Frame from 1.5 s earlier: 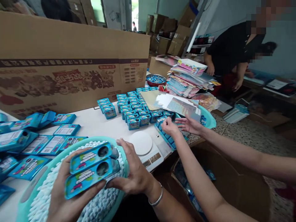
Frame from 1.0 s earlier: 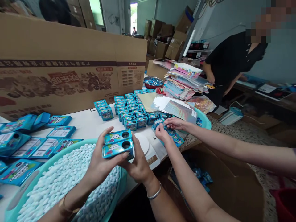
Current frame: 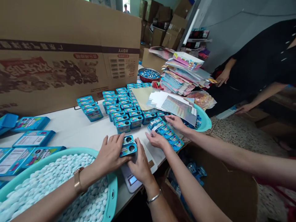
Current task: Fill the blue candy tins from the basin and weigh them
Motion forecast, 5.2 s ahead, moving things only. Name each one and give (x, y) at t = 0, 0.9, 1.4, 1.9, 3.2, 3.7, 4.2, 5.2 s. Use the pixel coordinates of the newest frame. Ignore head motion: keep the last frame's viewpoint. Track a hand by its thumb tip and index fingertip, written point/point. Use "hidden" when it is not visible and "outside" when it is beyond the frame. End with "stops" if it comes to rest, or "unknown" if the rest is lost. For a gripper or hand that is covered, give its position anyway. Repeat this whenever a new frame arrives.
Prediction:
small holographic foil strip: hidden (154, 128) (155, 124) (116, 165) (102, 210) (87, 216) outside outside
left hand: (129, 155)/(126, 135) (154, 129)/(149, 131) (155, 126)/(152, 128) (100, 168)/(102, 178) (83, 202)/(87, 217) (89, 184)/(91, 209) outside outside
right hand: (127, 160)/(136, 139) (150, 148)/(147, 143) (172, 139)/(167, 136) (145, 148)/(121, 160) unknown

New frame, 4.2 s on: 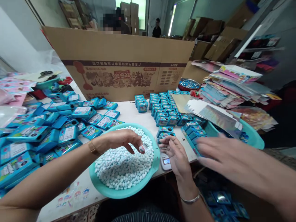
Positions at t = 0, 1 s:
small holographic foil strip: (157, 148) (146, 152)
left hand: (143, 142)/(143, 150) (141, 149)/(142, 159)

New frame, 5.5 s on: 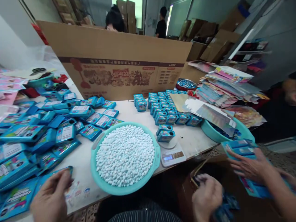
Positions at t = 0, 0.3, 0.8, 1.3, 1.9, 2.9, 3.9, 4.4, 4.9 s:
blue candy tin: (166, 136) (166, 136) (166, 136) (172, 136) (172, 136) (173, 141) (128, 108) (132, 115) (132, 119)
left hand: (75, 171)/(74, 164) (99, 163)/(94, 155) (160, 143)/(156, 122) (168, 141)/(171, 126) (168, 144)/(170, 119) (165, 141)/(171, 124) (130, 109)/(126, 106) (134, 119)/(131, 116) (132, 121)/(132, 119)
right hand: (206, 165)/(198, 162) (171, 151)/(168, 154) (186, 147)/(184, 147) (185, 138)/(183, 137) (194, 140)/(191, 140) (173, 145)/(175, 140) (185, 133)/(185, 128) (133, 164)/(132, 148) (133, 131)/(132, 140)

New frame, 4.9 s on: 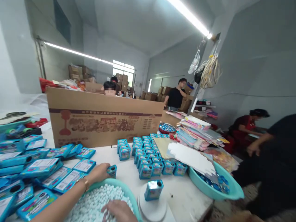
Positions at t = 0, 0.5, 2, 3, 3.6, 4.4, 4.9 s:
blue candy tin: (111, 171) (112, 169) (112, 170) (112, 170) (112, 170) (117, 169) (117, 169)
left hand: (110, 175)/(111, 170) (111, 173)/(110, 169) (112, 174)/(109, 169) (112, 175)/(109, 169) (112, 175)/(110, 169) (145, 176)/(146, 173) (148, 176)/(149, 181)
right hand: (108, 192)/(104, 210) (143, 172)/(143, 179) (175, 159)/(174, 165) (169, 157)/(168, 165) (178, 158)/(178, 165) (178, 163)/(177, 171) (179, 169)/(178, 177)

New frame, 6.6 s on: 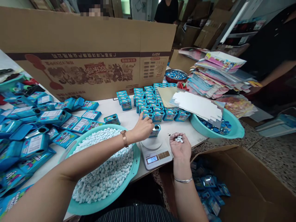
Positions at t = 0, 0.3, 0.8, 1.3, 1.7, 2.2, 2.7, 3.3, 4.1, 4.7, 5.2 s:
blue candy tin: (155, 131) (154, 130) (152, 130) (129, 107) stops
blue candy tin: (111, 120) (111, 120) (111, 120) (111, 120) (109, 120) (123, 116) (153, 130) (151, 131) (151, 131) (155, 128) (154, 129)
left hand: (151, 128)/(149, 131) (164, 135)/(163, 136) (151, 131)/(149, 127) (128, 108)/(130, 104) (115, 124)/(111, 115) (126, 116)/(123, 114) (153, 133)/(150, 130) (132, 119)/(130, 108) (137, 123)/(136, 113) (156, 133)/(155, 124) (156, 134)/(154, 125)
right hand: (182, 133)/(182, 135) (173, 134)/(173, 135) (187, 139)/(190, 140) (183, 142)/(187, 140) (160, 133)/(160, 137) (101, 169)/(105, 153) (105, 144)/(105, 145) (115, 143)/(112, 145) (165, 112)/(163, 115) (168, 108)/(164, 114) (171, 111)/(170, 114)

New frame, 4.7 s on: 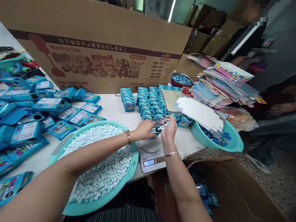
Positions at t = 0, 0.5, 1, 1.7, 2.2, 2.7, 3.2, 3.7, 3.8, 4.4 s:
blue candy tin: (156, 130) (155, 131) (155, 131) (156, 131) (156, 131) (156, 132) (156, 132) (90, 139) (70, 159) (68, 157)
left hand: (156, 136)/(156, 127) (156, 137)/(156, 127) (155, 136)/(155, 126) (157, 136)/(157, 126) (157, 135)/(161, 123) (157, 137)/(163, 127) (157, 135)/(162, 128) (106, 134)/(115, 129) (90, 152)/(102, 145) (86, 150)/(102, 144)
right hand: (172, 112)/(168, 118) (175, 115)/(174, 118) (177, 116)/(177, 120) (173, 114)/(169, 118) (182, 120)/(183, 124) (187, 128)/(189, 132) (180, 126)/(182, 131) (164, 122)/(164, 127) (158, 122)/(159, 127) (160, 124)/(162, 130)

